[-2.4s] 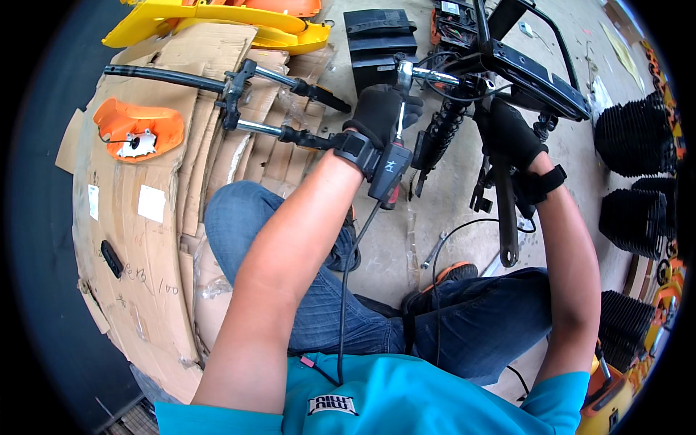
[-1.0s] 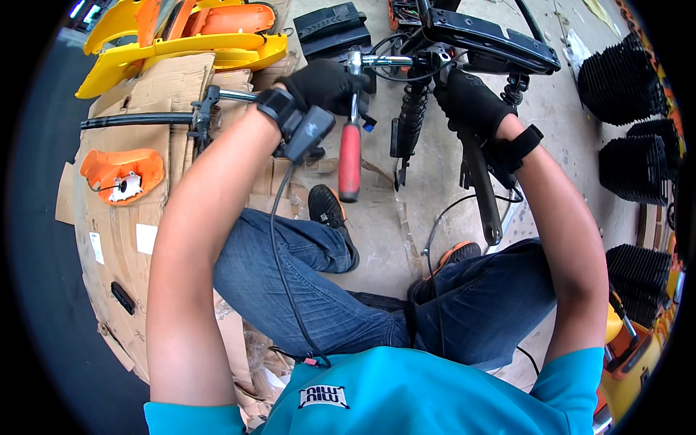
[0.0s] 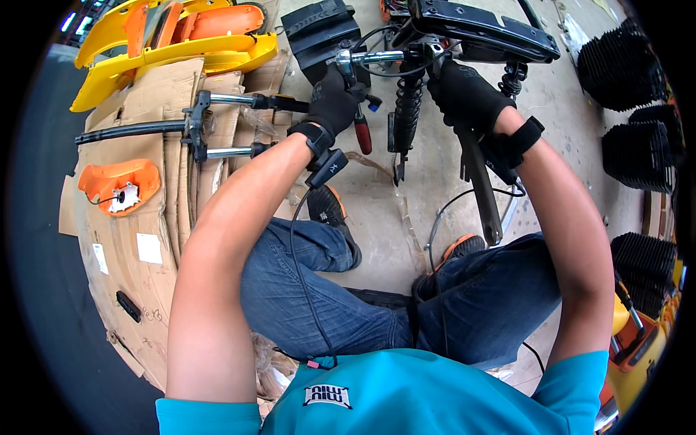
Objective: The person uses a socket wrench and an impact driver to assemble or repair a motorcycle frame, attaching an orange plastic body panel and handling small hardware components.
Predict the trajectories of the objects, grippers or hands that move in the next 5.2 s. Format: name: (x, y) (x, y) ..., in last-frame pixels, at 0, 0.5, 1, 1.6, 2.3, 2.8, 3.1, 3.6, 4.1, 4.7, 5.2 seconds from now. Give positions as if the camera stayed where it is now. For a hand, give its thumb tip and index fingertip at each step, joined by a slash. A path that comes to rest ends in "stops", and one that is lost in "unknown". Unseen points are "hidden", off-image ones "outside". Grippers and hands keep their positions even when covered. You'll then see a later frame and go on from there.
red-handled ratchet socket wrench: (357, 107) (337, 122) (344, 125) (347, 123) (356, 116) (331, 143) (318, 142) (310, 198) (336, 191) (367, 196) (460, 201)
large dark adjustable wrench: (472, 156) (470, 154) (470, 156) (468, 156) (466, 155) (464, 153) (452, 148) (457, 189) (400, 248) (424, 257) (424, 257)
left hand: (360, 88)/(349, 77) (356, 80)/(350, 88) (357, 85)/(355, 94) (358, 86)/(356, 88) (362, 90)/(358, 86) (341, 107)/(339, 110) (337, 120)/(333, 124) (326, 139)/(337, 140) (356, 150)/(358, 140) (392, 155)/(385, 132) (452, 158)/(442, 145)
right hand: (428, 95)/(440, 92) (438, 99)/(442, 92) (433, 98)/(441, 101) (436, 103)/(443, 103) (431, 100)/(441, 99) (427, 89)/(439, 91) (426, 100)/(434, 100) (436, 144)/(440, 141) (391, 218)/(392, 214) (380, 227)/(377, 220) (442, 243)/(449, 235)

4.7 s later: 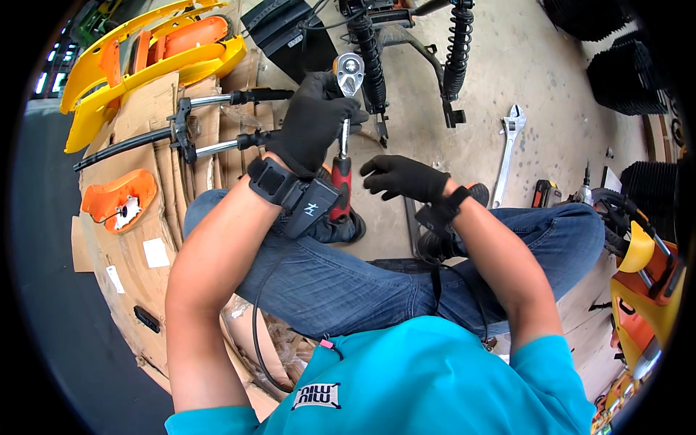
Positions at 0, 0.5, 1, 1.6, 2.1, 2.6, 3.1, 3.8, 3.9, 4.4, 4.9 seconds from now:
red-handled ratchet socket wrench: (344, 147) (439, 133) (412, 187) (398, 196) (400, 200) (405, 211) (408, 210) (413, 203) (418, 206) (436, 187) (444, 166)
left hand: (358, 101)/(348, 84) (419, 92)/(409, 85) (371, 34)/(363, 34) (365, 39)/(357, 35) (365, 30)/(360, 32) (367, 33)/(360, 32) (341, 48)/(345, 36) (348, 46)/(343, 42) (366, 47)/(356, 46) (381, 70)/(385, 48) (389, 57)/(387, 37)
right hand: (370, 183)/(368, 179) (430, 178)/(437, 170) (422, 217)/(430, 205) (411, 224)/(419, 213) (412, 225)/(419, 217) (419, 232)/(418, 224) (420, 228)/(421, 225) (426, 213)/(426, 210) (430, 207)/(432, 204) (451, 194)/(458, 192) (436, 193)/(441, 189)

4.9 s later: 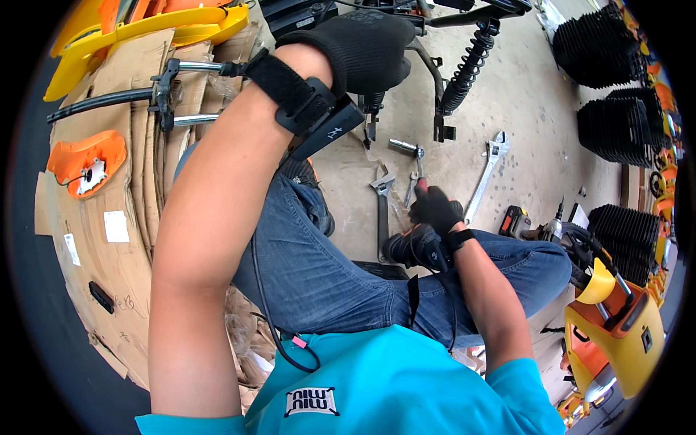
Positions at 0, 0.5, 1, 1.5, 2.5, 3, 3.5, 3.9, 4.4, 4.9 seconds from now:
red-handled ratchet socket wrench: (420, 176) (392, 196) stops
left hand: (402, 63)/(404, 42) (433, 104)/(442, 87) (522, 385)/(542, 356) (527, 328)/(558, 298) outside outside outside/(344, 6) (411, 112)/(408, 109) (404, 84)/(405, 76) (258, 11)/(254, 15)
right hand: (408, 202)/(413, 198) (387, 222)/(391, 216) (478, 167)/(473, 150) (421, 174)/(418, 147) (414, 189)/(415, 176) (459, 141)/(461, 129) (430, 176)/(427, 156) (436, 185)/(433, 165) (437, 180)/(433, 163) (426, 183)/(422, 166)

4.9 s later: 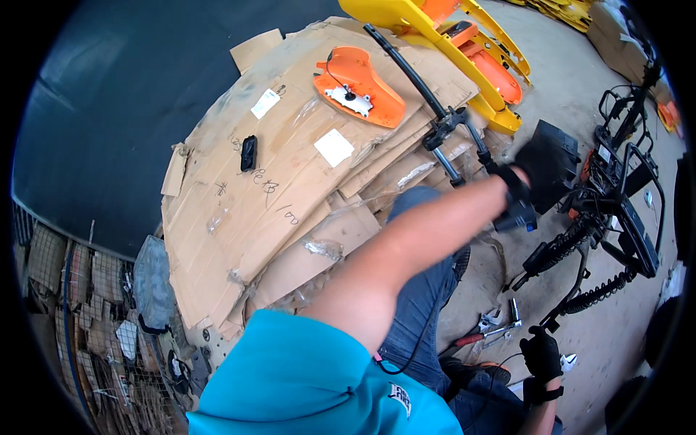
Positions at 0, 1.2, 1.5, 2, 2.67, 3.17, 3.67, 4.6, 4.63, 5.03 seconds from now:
orange plastic body panel with white light insert: (358, 88) (356, 94) (408, 69) (613, 242) (537, 318) (552, 302) (549, 306) (531, 321) (529, 321) (525, 322)
left hand: (550, 160)/(545, 158) (371, 83)/(376, 88) (408, 52)/(421, 55) (594, 190)/(599, 191) (514, 341)/(512, 331) (522, 338)/(519, 330) (521, 352)/(519, 342) (521, 273)/(531, 287) (521, 275)/(530, 289) (512, 309)/(518, 309)
right hand: (521, 342)/(528, 330) (520, 338)/(528, 331) (526, 322)/(534, 314) (550, 327)/(559, 320) (591, 315)/(578, 313) (559, 317)/(559, 308) (558, 323)/(556, 320) (548, 339)/(544, 332) stops

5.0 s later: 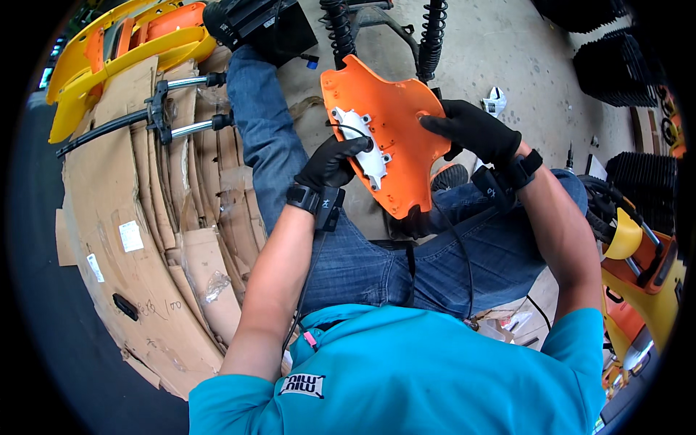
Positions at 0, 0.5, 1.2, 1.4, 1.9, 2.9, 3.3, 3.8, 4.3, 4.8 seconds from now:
orange plastic body panel with white light insert: (384, 135) (352, 127) (349, 126) (350, 126) (342, 124) (345, 130) (351, 130) (348, 137) stops
cordless impact driver: (573, 194) (573, 194) (573, 194) (573, 194) (573, 194) (563, 188) (578, 178) (553, 153) hidden hidden
left hand: (362, 140)/(372, 131) (340, 136)/(344, 129) (332, 139)/(333, 135) (330, 137)/(331, 134) (323, 136)/(325, 128) (321, 141)/(324, 137) (333, 137)/(333, 131) (335, 144)/(338, 132) (331, 143)/(331, 140) (337, 144)/(337, 136)
right hand: (424, 120)/(421, 120) (536, 54)/(516, 47) (673, 230)/(667, 211) (574, 256)/(569, 253) (511, 229)/(516, 230) (543, 181)/(548, 179) (540, 178)/(551, 165) (525, 168)/(526, 163) (498, 171)/(500, 166) (505, 174)/(506, 170)

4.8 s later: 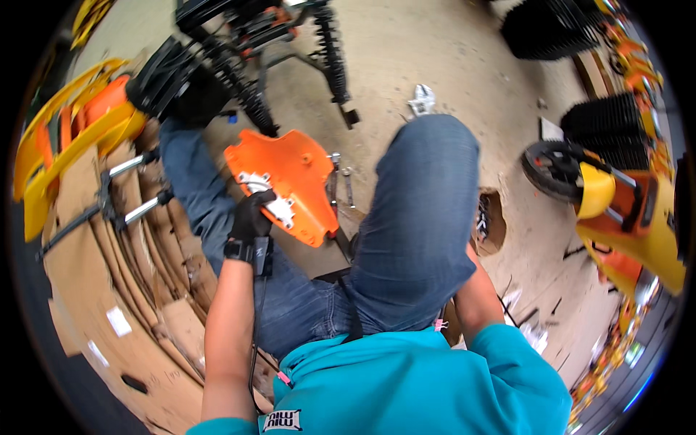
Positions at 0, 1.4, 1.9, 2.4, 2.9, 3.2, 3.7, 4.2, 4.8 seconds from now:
orange plastic body panel with white light insert: (283, 183) (289, 179) (299, 182) (306, 193) (303, 197) (306, 196) (308, 196) (309, 195) (322, 208)
cordless impact driver: hidden (372, 161) (346, 166) (368, 163) (366, 161) (366, 160) (367, 157) (364, 156) (356, 160)
left hand: (271, 194)/(269, 185) (283, 185)/(286, 179) (292, 192)/(295, 189) (298, 203)/(299, 202) (299, 202)/(300, 200) (299, 204)/(299, 202) (296, 208)/(298, 210) (296, 206)/(298, 208) (312, 212)/(306, 204)
right hand: (447, 174)/(448, 169) (460, 126)/(456, 123) (382, 101)/(377, 107) (404, 84)/(398, 94) (397, 88)/(393, 93) (397, 86)/(393, 92) (393, 88)/(389, 96) (391, 89)/(386, 100) (393, 94)/(385, 104)

